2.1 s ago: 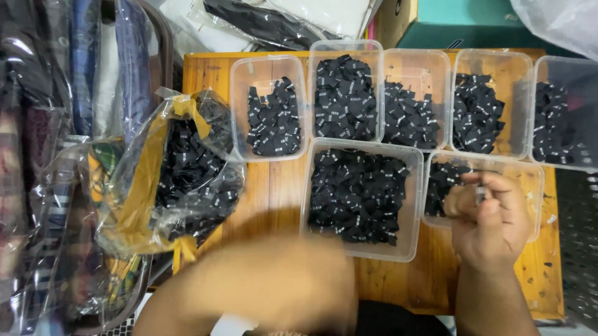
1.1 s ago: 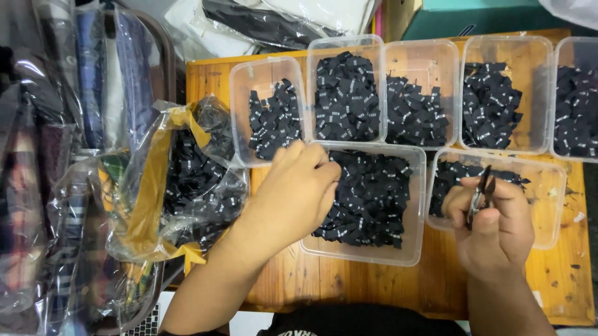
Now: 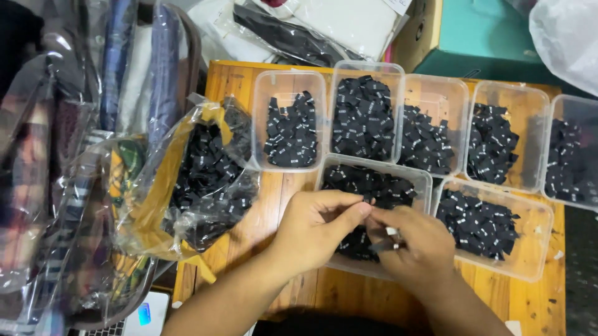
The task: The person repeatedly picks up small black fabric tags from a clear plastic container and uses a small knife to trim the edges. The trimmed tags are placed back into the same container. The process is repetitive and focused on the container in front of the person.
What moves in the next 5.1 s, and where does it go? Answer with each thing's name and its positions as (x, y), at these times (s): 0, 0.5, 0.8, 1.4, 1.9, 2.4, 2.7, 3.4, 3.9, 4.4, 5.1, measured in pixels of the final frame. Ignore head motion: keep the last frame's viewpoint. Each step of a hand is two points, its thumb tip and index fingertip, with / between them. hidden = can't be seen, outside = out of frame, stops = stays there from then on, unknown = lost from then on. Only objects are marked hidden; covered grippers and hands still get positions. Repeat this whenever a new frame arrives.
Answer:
black and silver thread snips: (393, 234) (410, 210) (410, 213) (400, 217) (396, 225) (395, 227) (395, 226) (398, 225) (433, 207) (419, 210) (415, 222)
small black fabric tag: (369, 203) (360, 196) (360, 195) (362, 199) (362, 206) (362, 209) (363, 209) (363, 210) (362, 201) (397, 202) (374, 211)
left hand: (366, 207)/(371, 208) (360, 203)/(368, 198) (358, 203)/(365, 191) (360, 205)/(363, 202) (359, 209)/(364, 205) (361, 212)/(366, 207) (361, 211)/(367, 209) (361, 213)/(367, 213) (352, 208)/(368, 188) (366, 244)/(387, 196) (366, 223)/(376, 207)
right hand: (374, 218)/(376, 212) (422, 227)/(405, 206) (408, 215)/(404, 204) (399, 223)/(398, 212) (394, 233)/(394, 216) (392, 235)/(392, 217) (393, 233)/(393, 218) (396, 231)/(394, 216) (436, 223)/(420, 199) (401, 222)/(393, 214) (393, 226)/(388, 219)

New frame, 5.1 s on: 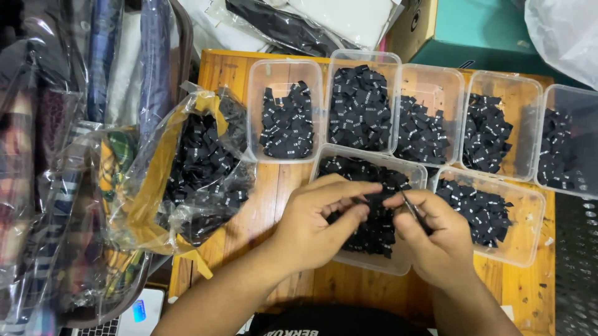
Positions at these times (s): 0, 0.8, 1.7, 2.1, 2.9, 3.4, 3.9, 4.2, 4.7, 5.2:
black and silver thread snips: (414, 211) (382, 214) (380, 214) (405, 204) (436, 187) (428, 187) (427, 187) (415, 211) (406, 208) (416, 207)
small black fabric tag: (374, 201) (360, 198) (360, 198) hidden hidden hidden hidden hidden hidden hidden
small black fabric tag: hidden hidden hidden hidden hidden hidden hidden (349, 203) (376, 210) (379, 213)
left hand: (367, 212)/(377, 196) (357, 203)/(359, 197) (359, 203)/(362, 201) (353, 196)/(355, 182) (323, 164)/(334, 154) (312, 216)/(324, 214) (318, 212)/(329, 213) (349, 203)/(360, 199) (372, 210)/(374, 205) (375, 219)/(379, 204)
right hand: (393, 216)/(387, 209) (388, 226)/(372, 209) (383, 226)/(369, 210) (402, 217)/(381, 202) (441, 204)/(414, 184) (432, 205)/(412, 182) (434, 206)/(411, 184) (398, 213)/(396, 189) (384, 218)/(380, 207) (391, 213)/(390, 216)

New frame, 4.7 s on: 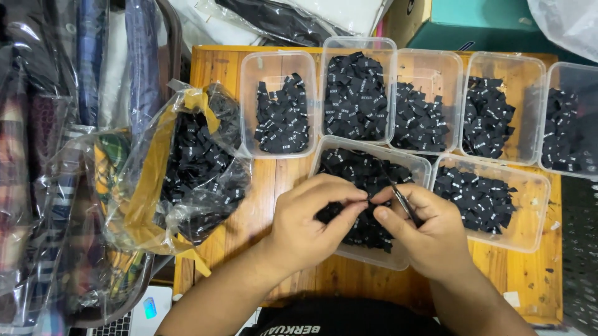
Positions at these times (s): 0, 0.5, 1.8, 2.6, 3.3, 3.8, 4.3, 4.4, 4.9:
black and silver thread snips: (402, 199) (412, 197) (370, 203) (367, 205) (369, 208) (369, 208) (398, 193) (404, 190) (411, 195)
small black fabric tag: (370, 203) (373, 206) (353, 193) (353, 193) (352, 195) (352, 195) (352, 183) (352, 182) (367, 193)
left hand: (364, 203)/(365, 198) (368, 213)/(372, 197) (347, 197)/(353, 187) (348, 198)/(350, 188) (347, 199)/(351, 195) (348, 199)/(352, 198) (349, 194)/(355, 178) (343, 190)/(355, 173) (344, 199)/(368, 185)
right hand: (380, 210)/(376, 199) (387, 205)/(386, 208) (373, 218)/(363, 215) (370, 218)/(360, 215) (370, 221)/(365, 219) (370, 220)/(364, 217) (393, 207)/(380, 216) (405, 202)/(389, 213) (388, 200)/(387, 190)

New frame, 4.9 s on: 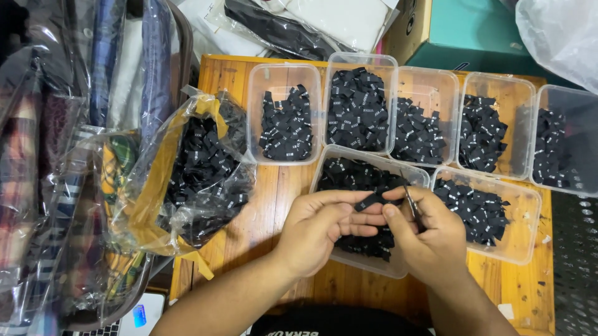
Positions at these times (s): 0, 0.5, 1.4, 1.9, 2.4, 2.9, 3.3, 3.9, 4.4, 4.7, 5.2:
black and silver thread snips: (412, 203) (426, 205) (430, 209) (420, 208) (407, 205) (412, 201) (411, 206) (420, 197) (406, 200) (414, 196) (405, 202)
small black fabric tag: hidden hidden hidden hidden (374, 215) (376, 207) (379, 205) (374, 202) (367, 203) (360, 196) (370, 207)
left hand: (348, 205)/(371, 193) (286, 141)/(294, 123) (311, 218)/(320, 216) (334, 210)/(335, 208) (359, 220)/(365, 216) (360, 212)/(371, 200) (365, 209)/(371, 195) (364, 213)/(361, 203) (359, 210)/(355, 201) (354, 208)/(358, 193) (362, 214)/(358, 197)
right hand: (390, 208)/(389, 199) (405, 206)/(400, 201) (405, 209)/(405, 204) (398, 212)/(396, 205) (390, 216)/(378, 212) (387, 210)/(387, 213) (397, 206)/(387, 210) (395, 211)/(388, 206) (380, 213)/(380, 212) (388, 209)/(387, 211) (382, 216)/(382, 219)

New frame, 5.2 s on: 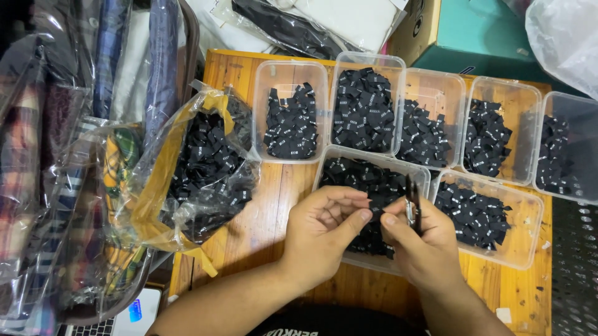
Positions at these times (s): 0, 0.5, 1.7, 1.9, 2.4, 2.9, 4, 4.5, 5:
black and silver thread snips: (412, 204) (405, 215) (411, 207) (415, 207) (413, 207) (407, 204) (415, 200) (413, 207) (413, 208)
left hand: (369, 215)/(365, 198) (373, 223)/(379, 199) (373, 219)/(375, 204) (371, 216)/(373, 201) (369, 215)/(368, 209) (372, 219)/(372, 202) (374, 223)/(372, 194) (371, 216)/(369, 202) (372, 219)/(368, 205)

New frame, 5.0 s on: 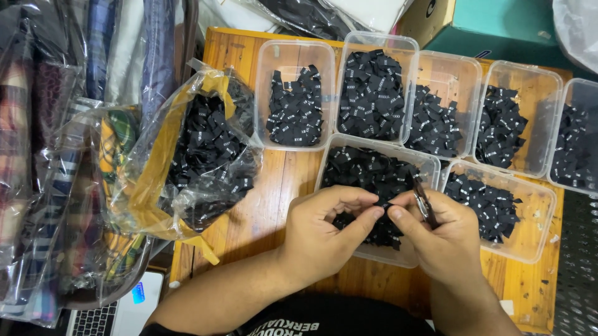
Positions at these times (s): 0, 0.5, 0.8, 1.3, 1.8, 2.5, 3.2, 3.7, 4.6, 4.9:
left hand: (379, 211)/(376, 196) (378, 207)/(373, 194) (377, 207)/(375, 193) (381, 213)/(385, 191) (387, 217)/(386, 197) (373, 207)/(376, 198) (381, 218)/(379, 200) (382, 215)/(386, 195) (380, 213)/(385, 204) (382, 216)/(387, 210)
right hand: (392, 208)/(392, 207) (391, 210)/(392, 209) (391, 211)/(393, 209) (391, 213)/(394, 212) (389, 214)/(392, 212) (392, 217)/(392, 206) (391, 215)/(392, 215) (393, 215)/(394, 220) (393, 217)/(395, 212) (391, 216)/(392, 216)

